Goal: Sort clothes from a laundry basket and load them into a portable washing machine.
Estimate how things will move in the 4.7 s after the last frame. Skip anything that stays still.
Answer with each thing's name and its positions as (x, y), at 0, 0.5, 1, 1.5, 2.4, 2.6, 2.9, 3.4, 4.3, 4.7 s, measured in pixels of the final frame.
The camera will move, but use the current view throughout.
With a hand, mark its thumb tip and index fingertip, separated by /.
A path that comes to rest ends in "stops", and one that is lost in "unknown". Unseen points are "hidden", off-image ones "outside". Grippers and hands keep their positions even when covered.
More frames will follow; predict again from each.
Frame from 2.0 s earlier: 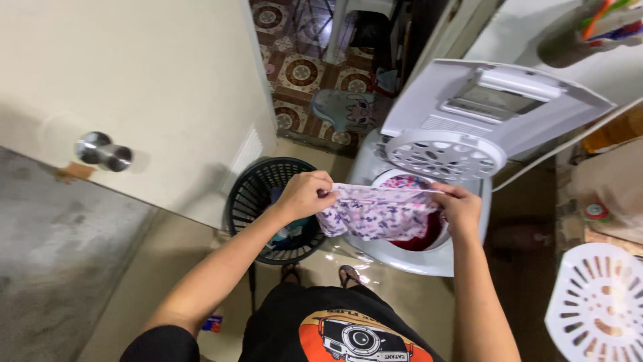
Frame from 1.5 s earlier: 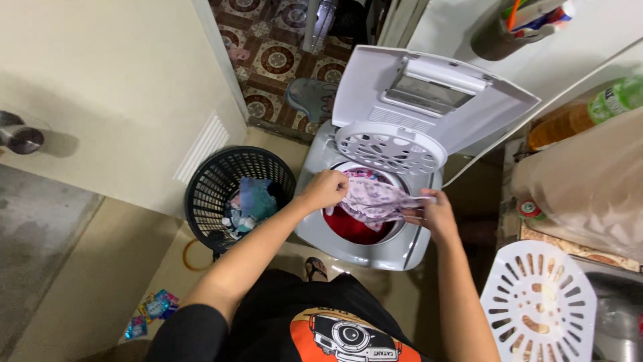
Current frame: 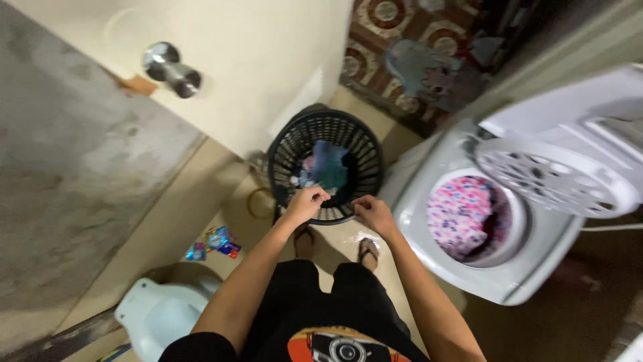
light blue garment: (325, 159) (325, 159) (325, 159) (324, 157) (325, 175) (318, 186) (292, 187) (329, 198) (531, 229) (504, 241)
left hand: (324, 196)/(329, 196) (290, 191)/(293, 190) (289, 200)/(292, 200) (291, 203)/(292, 200) (291, 210)/(294, 206) (292, 213)/(295, 207) (295, 221)/(292, 201) (302, 206)/(299, 194) (508, 230)/(522, 208) (529, 249)/(547, 226)
right hand: (357, 206)/(355, 203) (321, 192)/(322, 192) (316, 186)/(321, 188) (315, 179)/(316, 163) (325, 184)/(329, 182) (319, 191)/(321, 189) (298, 191)/(304, 186) (347, 189)/(357, 196) (553, 274)/(623, 249) (559, 270)/(575, 259)

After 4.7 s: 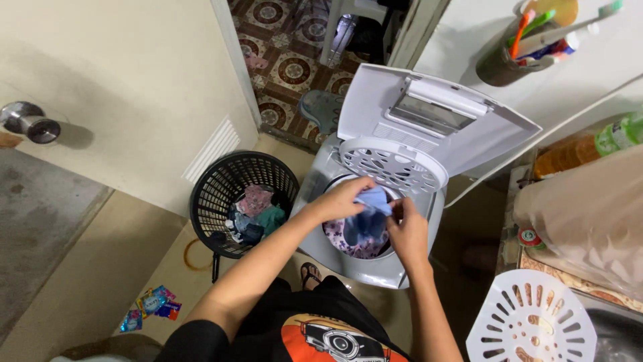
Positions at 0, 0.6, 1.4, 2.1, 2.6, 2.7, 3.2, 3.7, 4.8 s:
light blue garment: (368, 212) (367, 221) (347, 223) stops
pink unicorn-print garment: (254, 199) (254, 199) (254, 199) (254, 199) (254, 199) (254, 199) (254, 199) (256, 200) (183, 188)
left hand: (366, 207)/(372, 189) (346, 200)/(343, 201) (318, 230)/(322, 226) (218, 220)/(222, 219) (207, 227)/(210, 226) (210, 228)/(214, 226) (217, 238)/(219, 236) (227, 238)/(228, 237) (205, 229)/(203, 214)
right hand: (388, 217)/(394, 208) (399, 216)/(399, 207) (358, 249)/(356, 245) (244, 227)/(243, 226) (247, 228)/(247, 228) (249, 226)/(250, 226) (248, 226)/(249, 220) (253, 225)/(254, 218) (206, 196)/(209, 185)

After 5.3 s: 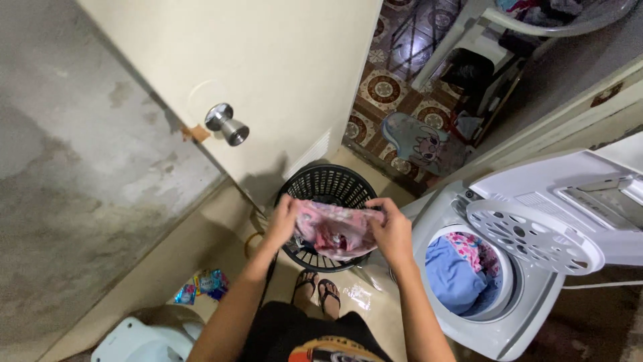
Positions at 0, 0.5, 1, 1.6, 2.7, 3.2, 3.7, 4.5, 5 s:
pink unicorn-print garment: (336, 228) (346, 228) (357, 206) (361, 204) (356, 216) (370, 201) (354, 206) (293, 195) (316, 221)
left hand: (302, 204)/(298, 208) (307, 228)/(311, 193) (338, 182)/(345, 173) (381, 194)/(392, 190) (329, 184)/(336, 166) (332, 225)/(328, 220) (317, 192)/(325, 193) (281, 168)/(300, 182) (282, 179)/(293, 196)
right hand: (369, 218)/(372, 205) (393, 202)/(398, 210) (396, 196)/(398, 198) (331, 212)/(324, 220) (370, 196)/(341, 192) (406, 199)/(370, 182) (393, 207)/(380, 188) (365, 225)/(349, 222) (373, 192)/(360, 192)

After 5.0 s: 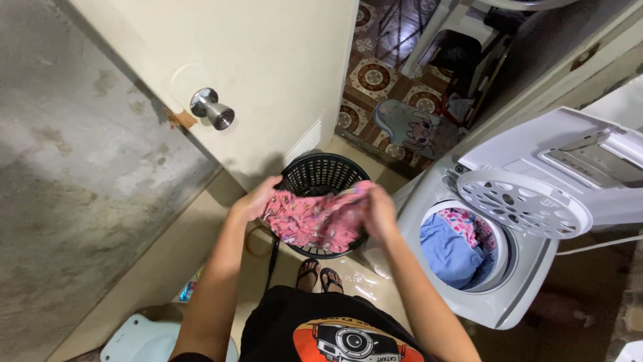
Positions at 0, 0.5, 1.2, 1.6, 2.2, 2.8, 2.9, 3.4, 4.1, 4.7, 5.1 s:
pink unicorn-print garment: (316, 218) (325, 204) (332, 211) (334, 211) (328, 201) (376, 185) (376, 188) (338, 204) (339, 207) (349, 194) (342, 194)
left hand: (280, 180)/(292, 196) (302, 170)/(322, 181) (311, 173)/(341, 189) (314, 166)/(340, 183) (308, 184)/(313, 199) (318, 220)/(320, 218) (313, 208)/(317, 202) (328, 184)/(310, 195) (334, 179)/(347, 181) (312, 166)/(355, 165) (281, 161)/(322, 155)
right hand: (371, 185)/(358, 186) (379, 201)/(381, 200) (353, 192)/(345, 194) (353, 200)/(337, 209) (339, 181)/(340, 186) (401, 172)/(407, 153) (412, 170)/(413, 163) (391, 196)/(400, 201) (372, 207)/(373, 208) (350, 216)/(346, 209) (385, 193)/(375, 195)

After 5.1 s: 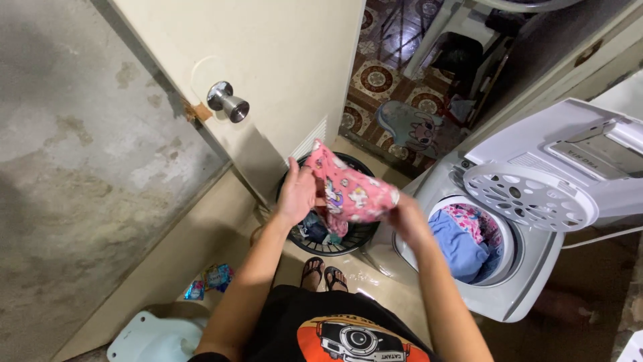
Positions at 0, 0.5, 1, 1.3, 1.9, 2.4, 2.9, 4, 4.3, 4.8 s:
pink unicorn-print garment: (348, 194) (348, 182) (338, 204) (365, 202) (480, 214) outside (610, 256) (473, 238) (450, 226) (444, 229)
left hand: (289, 160)/(329, 155) (337, 177)/(354, 176) (321, 216)/(317, 201) (322, 226)/(318, 221) (402, 165)/(404, 144) (575, 207)/(600, 181) (540, 207)/(557, 198) (430, 245)/(444, 224) (415, 243)/(415, 234) (411, 238)/(408, 236)
right hand: (391, 194)/(380, 196) (353, 205)/(362, 188) (361, 184)/(375, 188) (432, 179)/(429, 183) outside/(626, 208) outside outside (485, 261)/(490, 262) (442, 252)/(451, 252) (436, 262)/(452, 260)

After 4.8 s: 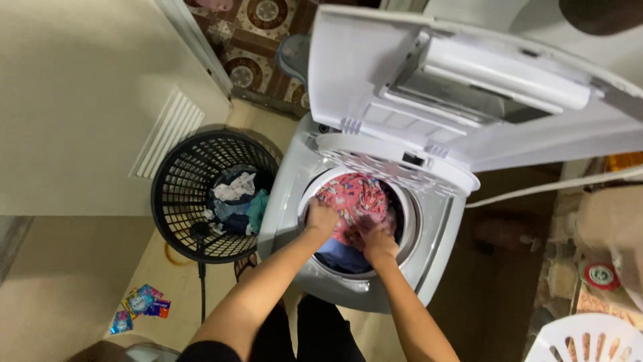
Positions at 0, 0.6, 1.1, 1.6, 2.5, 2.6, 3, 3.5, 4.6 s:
pink unicorn-print garment: (354, 203) (354, 207) (354, 216) (354, 225) stops
dark navy garment: (235, 221) (235, 221) (235, 221) (235, 221) (235, 221) (235, 221) (235, 221) (236, 225) (145, 262)
left hand: (328, 219)/(326, 218) (336, 236)/(335, 202) (336, 240)/(328, 202) (338, 239)/(346, 228) (207, 271)/(208, 264) (209, 266)/(210, 259) (216, 245)/(219, 240) (222, 243)/(221, 242) (198, 267)/(200, 271)
right hand: (361, 238)/(380, 229) (353, 241)/(392, 211) (350, 246)/(390, 221) (340, 239)/(343, 230) (250, 258)/(256, 257) (252, 255)/(258, 254) (257, 242)/(259, 238) (253, 237)/(256, 227) (226, 248)/(226, 228)

